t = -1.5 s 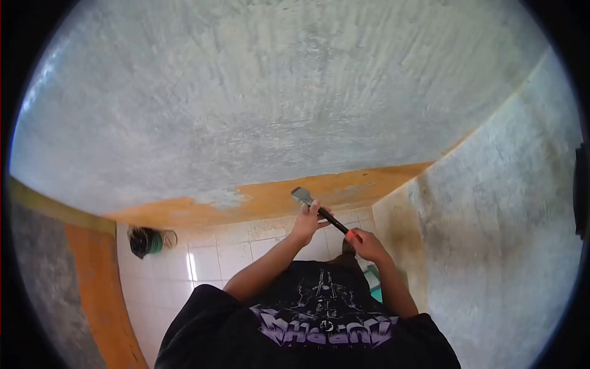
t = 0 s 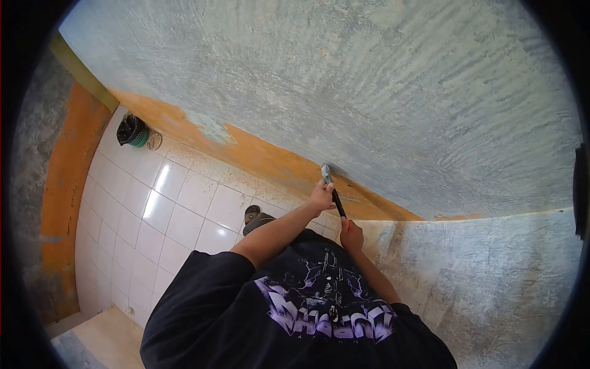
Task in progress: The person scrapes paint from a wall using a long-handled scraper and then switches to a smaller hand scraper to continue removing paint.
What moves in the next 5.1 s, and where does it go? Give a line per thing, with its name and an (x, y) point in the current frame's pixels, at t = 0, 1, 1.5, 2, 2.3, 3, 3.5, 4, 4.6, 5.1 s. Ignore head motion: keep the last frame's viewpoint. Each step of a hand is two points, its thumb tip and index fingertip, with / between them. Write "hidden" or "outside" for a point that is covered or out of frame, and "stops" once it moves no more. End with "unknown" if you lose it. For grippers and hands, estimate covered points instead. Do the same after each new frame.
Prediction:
long scraper with black and orange handle: (336, 197) (335, 199) (324, 192) (310, 186) (306, 183) (300, 183) (298, 182) (298, 182) (282, 173) (265, 164)
left hand: (332, 184)/(332, 183) (334, 187)/(333, 186) (322, 180)/(321, 179) (309, 173)/(308, 172) (304, 172)/(303, 171) (296, 168)/(296, 168) (296, 171)/(295, 169) (297, 172)/(295, 171) (280, 161)/(278, 160) (262, 150)/(261, 150)
right hand: (344, 218)/(345, 229) (339, 222)/(340, 234) (332, 214)/(334, 226) (319, 208)/(323, 221) (314, 206)/(318, 218) (304, 203)/(308, 216) (303, 204)/(308, 216) (302, 204)/(306, 217) (288, 193)/(294, 205) (271, 184)/(278, 196)

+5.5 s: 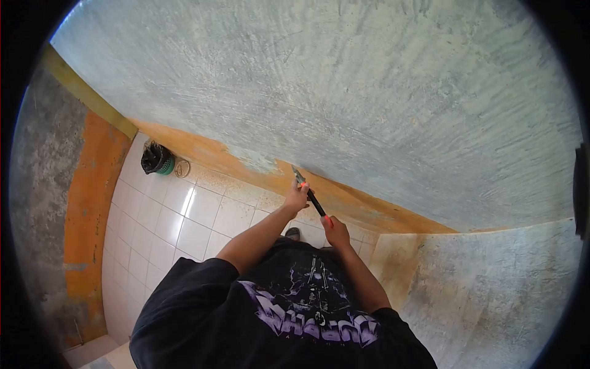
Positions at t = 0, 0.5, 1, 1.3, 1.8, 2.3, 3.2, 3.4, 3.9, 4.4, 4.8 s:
long scraper with black and orange handle: (312, 196) (324, 216) (341, 181) (279, 137) (247, 123) (229, 106) (231, 114) (225, 101) (220, 111) (203, 116) (166, 101)
left hand: (308, 183)/(305, 182) (315, 199)/(319, 196) (351, 125)/(367, 133) (282, 63)/(309, 77) (259, 50)/(283, 65) (239, 17)/(270, 35) (234, 39)/(262, 55) (221, 29)/(251, 39) (215, 42)/(246, 51) (201, 54)/(225, 65) (162, 43)/(182, 53)
right hand: (323, 219)/(328, 225) (335, 243)/(335, 245) (343, 222)/(325, 220) (284, 188)/(270, 183) (248, 168)/(237, 164) (232, 151)/(224, 150) (243, 175)/(220, 157) (233, 162)/(221, 150) (229, 167)/(218, 161) (210, 165)/(202, 158) (174, 146)/(169, 140)

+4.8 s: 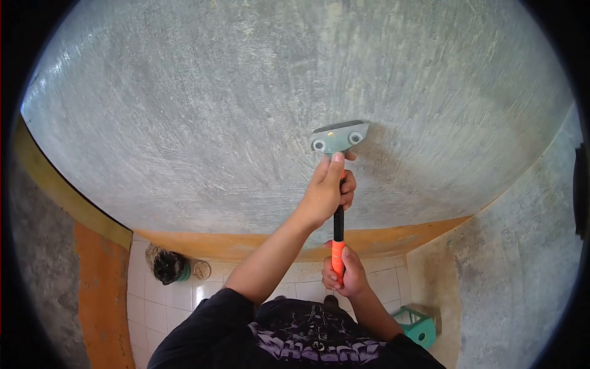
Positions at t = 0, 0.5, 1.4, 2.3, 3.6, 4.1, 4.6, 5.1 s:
long scraper with black and orange handle: (339, 208) (314, 197) (305, 194) (292, 187) (376, 274) (391, 260) (426, 246) (433, 238)
left hand: (341, 148)/(354, 159) (312, 133)/(330, 145) (304, 121)/(327, 135) (284, 117)/(310, 129) (352, 255)/(362, 255) (375, 249)/(379, 247) (416, 240)/(416, 239) (424, 227)/(424, 228)
right hand: (350, 247)/(323, 246) (326, 238)/(299, 233) (317, 240)/(291, 235) (308, 237)/(283, 232) (394, 290)/(392, 290) (411, 270)/(411, 273) (441, 253)/(441, 252) (439, 240)/(443, 250)

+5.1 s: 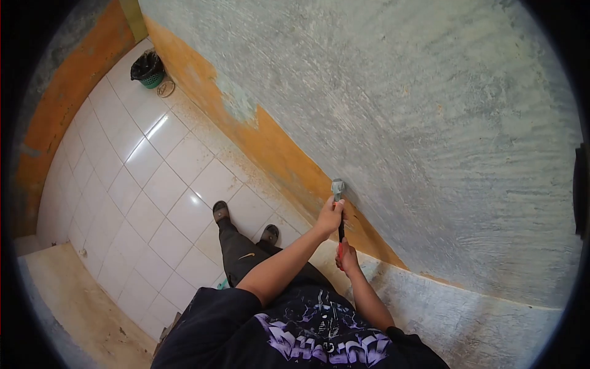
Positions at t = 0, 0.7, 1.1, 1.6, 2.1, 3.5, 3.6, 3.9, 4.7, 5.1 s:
long scraper with black and orange handle: (341, 226) (343, 232) (342, 232) (339, 232) (323, 205) (328, 217) (323, 215) (302, 184) (339, 232) (331, 224)
left hand: (343, 200)/(343, 203) (346, 205)/(346, 207) (345, 205)/(344, 206) (343, 204)/(341, 206) (322, 176)/(322, 178) (333, 190)/(329, 192) (328, 184)/(325, 188) (303, 152)/(301, 156) (346, 206)/(343, 207) (337, 196)/(334, 195)
right hand: (346, 237)/(339, 254) (345, 241)/(340, 258) (344, 243)/(337, 259) (339, 243)/(333, 257) (327, 219)/(324, 236) (329, 232)/(325, 248) (324, 228)/(320, 244) (304, 199)/(304, 217) (338, 246)/(333, 261) (329, 237)/(325, 251)

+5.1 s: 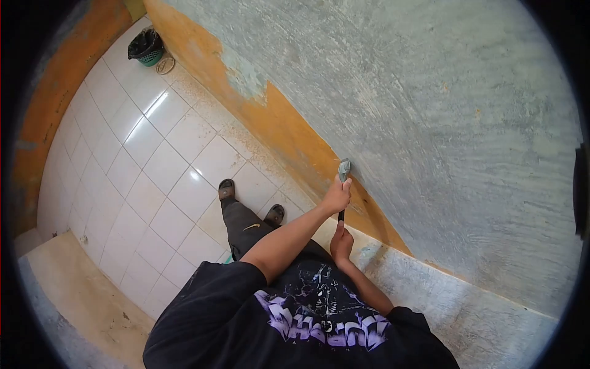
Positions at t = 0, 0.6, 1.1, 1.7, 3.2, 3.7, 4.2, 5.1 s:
long scraper with black and orange handle: (342, 208) (314, 170) (317, 182) (335, 198) (322, 197) (311, 173) (310, 176) (297, 159)
left hand: (350, 180)/(346, 179) (319, 140)/(316, 144) (317, 146)/(326, 154) (332, 164)/(343, 175) (324, 158)/(334, 170) (310, 140)/(323, 152) (307, 137)/(321, 149) (291, 118)/(308, 131)
right hand: (340, 222)/(335, 235) (316, 186)/(313, 206) (319, 202)/(309, 207) (338, 216)/(328, 225) (321, 211)/(311, 222) (313, 190)/(304, 201) (313, 193)/(303, 205) (300, 178)/(293, 188)

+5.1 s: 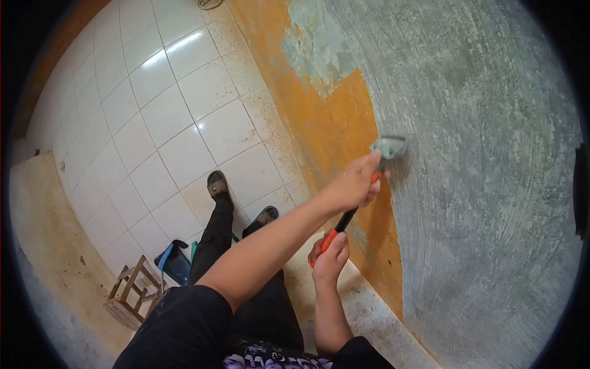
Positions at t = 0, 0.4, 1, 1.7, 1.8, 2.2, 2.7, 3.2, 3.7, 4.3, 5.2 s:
long scraper with black and orange handle: (352, 208) (357, 222) (343, 195) (349, 198) (352, 211) (356, 273) (372, 311) (383, 325) (383, 321) (380, 314) (384, 268)
left hand: (376, 150)/(386, 177) (379, 169)/(388, 193) (370, 136)/(379, 166) (373, 140)/(382, 168) (378, 155)/(381, 182) (379, 240)/(377, 250) (392, 301)/(385, 300) (400, 322)/(394, 318) (399, 315)/(394, 312) (397, 305)/(389, 304) (401, 251)/(391, 250)
right hand: (343, 232)/(326, 238) (349, 245)/(331, 252) (334, 220)/(314, 226) (341, 223)/(322, 229) (341, 237)/(324, 241) (345, 288)/(334, 292) (361, 319)/(352, 326) (373, 335)/(360, 338) (375, 332)/(363, 335) (372, 324)/(361, 327) (377, 288)/(364, 295)

